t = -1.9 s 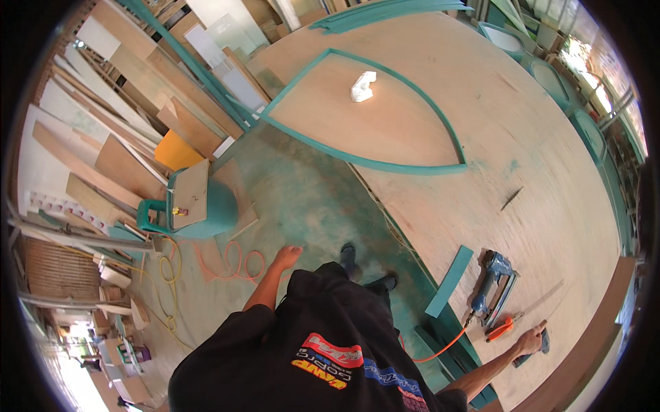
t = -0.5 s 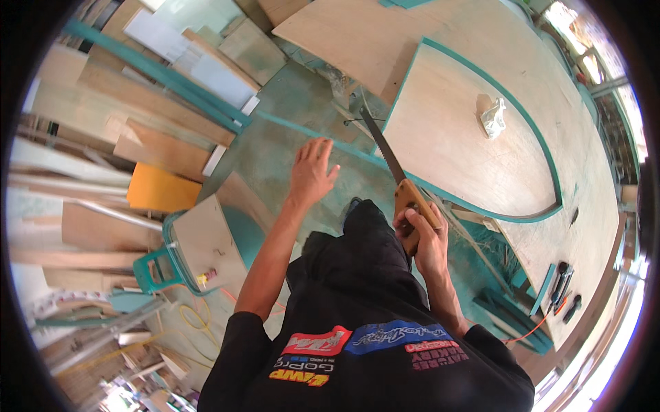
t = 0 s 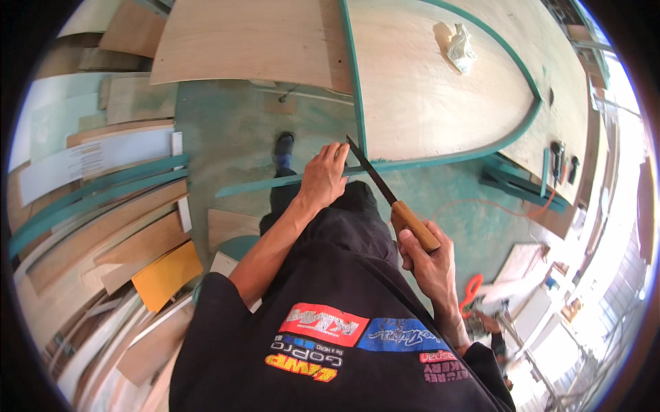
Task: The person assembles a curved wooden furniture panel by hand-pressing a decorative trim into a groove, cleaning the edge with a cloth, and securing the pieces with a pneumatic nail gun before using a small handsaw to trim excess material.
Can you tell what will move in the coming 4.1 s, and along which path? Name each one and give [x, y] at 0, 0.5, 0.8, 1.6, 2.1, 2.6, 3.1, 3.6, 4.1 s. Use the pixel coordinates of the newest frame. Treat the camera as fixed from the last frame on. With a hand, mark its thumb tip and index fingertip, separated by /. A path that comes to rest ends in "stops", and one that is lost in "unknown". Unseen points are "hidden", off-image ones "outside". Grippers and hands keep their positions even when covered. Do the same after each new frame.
small handsaw with wooden handle: [393, 200] [381, 183] [382, 182] [375, 177] [390, 197] [371, 173] [378, 180] [391, 192] [387, 189]
left hand: [348, 175]/[347, 152] [345, 179]/[360, 165] [347, 180]/[362, 165] [348, 181]/[359, 170] stops
right hand: [404, 231]/[407, 239] [389, 211]/[403, 198] [392, 207]/[402, 199] [385, 210]/[396, 193] [394, 224]/[405, 207] [381, 212]/[394, 194] [386, 211]/[398, 195] [393, 215]/[404, 199] [393, 217]/[408, 202]

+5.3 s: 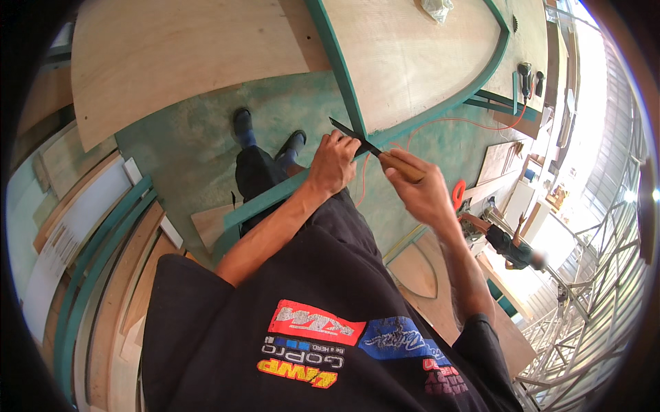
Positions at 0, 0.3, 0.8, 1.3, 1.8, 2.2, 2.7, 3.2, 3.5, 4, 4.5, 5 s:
small handsaw with wooden handle: [377, 152] [402, 175] [375, 148] [385, 158] [407, 177] [407, 181] [406, 183] [370, 149] [406, 190] [390, 174] [371, 150] [372, 150]
left hand: [352, 161]/[358, 143] [350, 160]/[359, 143] [351, 162]/[360, 144] [353, 162]/[351, 149] [352, 164]/[335, 154] [352, 162]/[336, 155] [353, 164]/[338, 156] [353, 166]/[339, 158] [354, 161]/[336, 155] stops
right hand: [398, 178]/[398, 158] [414, 196]/[416, 176] [396, 178]/[398, 159] [409, 182]/[408, 161] [426, 203]/[425, 180] [423, 210]/[425, 186] [416, 204]/[417, 184] [394, 186]/[398, 169] [421, 219]/[423, 195] [407, 204]/[410, 185] [393, 189]/[396, 170] [388, 189]/[393, 168]

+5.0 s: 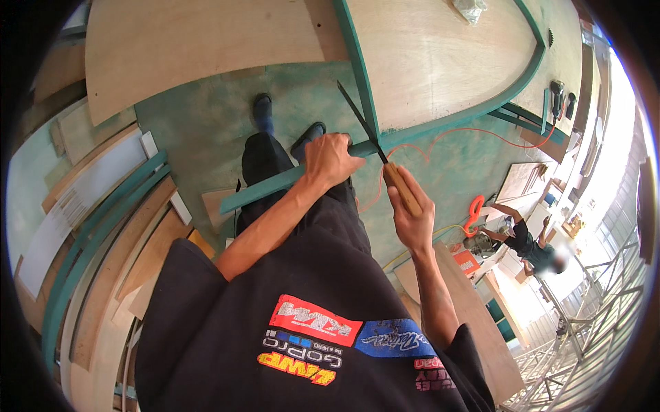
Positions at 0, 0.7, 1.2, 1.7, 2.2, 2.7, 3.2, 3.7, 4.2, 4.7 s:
small handsaw with wooden handle: [382, 153] [409, 218] [408, 214] [407, 210] [404, 203] [406, 204] [395, 222] [385, 231] [416, 220] [415, 212]
teal trim strip end piece: [294, 176] [294, 178] [295, 176] [295, 177] [296, 177] [280, 168] [324, 152] [366, 173] [350, 161] [321, 118]
left hand: [357, 162]/[345, 151] [356, 159]/[342, 153] [356, 160]/[342, 153] [356, 157]/[341, 152] [357, 158]/[341, 153] [344, 134]/[327, 130] [374, 146]/[370, 140] [380, 148]/[382, 147] [364, 132]/[362, 135] [392, 82]/[370, 77]
right hand: [393, 197]/[402, 175] [418, 260]/[428, 237] [417, 257]/[427, 235] [414, 246]/[423, 226] [410, 237]/[419, 216] [414, 240]/[423, 220] [397, 241]/[403, 229] [390, 247]/[395, 240] [421, 243]/[426, 233] [425, 248]/[436, 229]

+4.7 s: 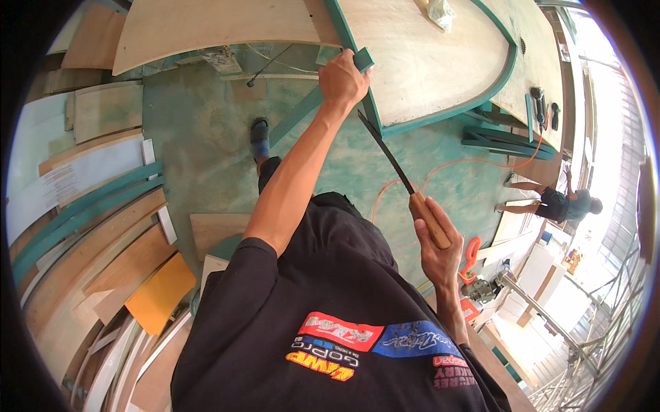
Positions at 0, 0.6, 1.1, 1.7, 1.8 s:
small handsaw with wooden handle: [405, 181] [402, 179] [390, 163] [376, 249] [372, 250]
teal trim strip end piece: [310, 102] [306, 111] [304, 112] [367, 140] [368, 136]
left hand: [374, 65]/[355, 65] [367, 66]/[350, 62] [368, 63]/[348, 59] [387, 134]/[383, 136] [394, 131]/[391, 133]
right hand: [422, 223]/[432, 202] [415, 217]/[423, 198] [397, 192]/[403, 176] [379, 247]/[380, 245] [376, 249]/[377, 247]

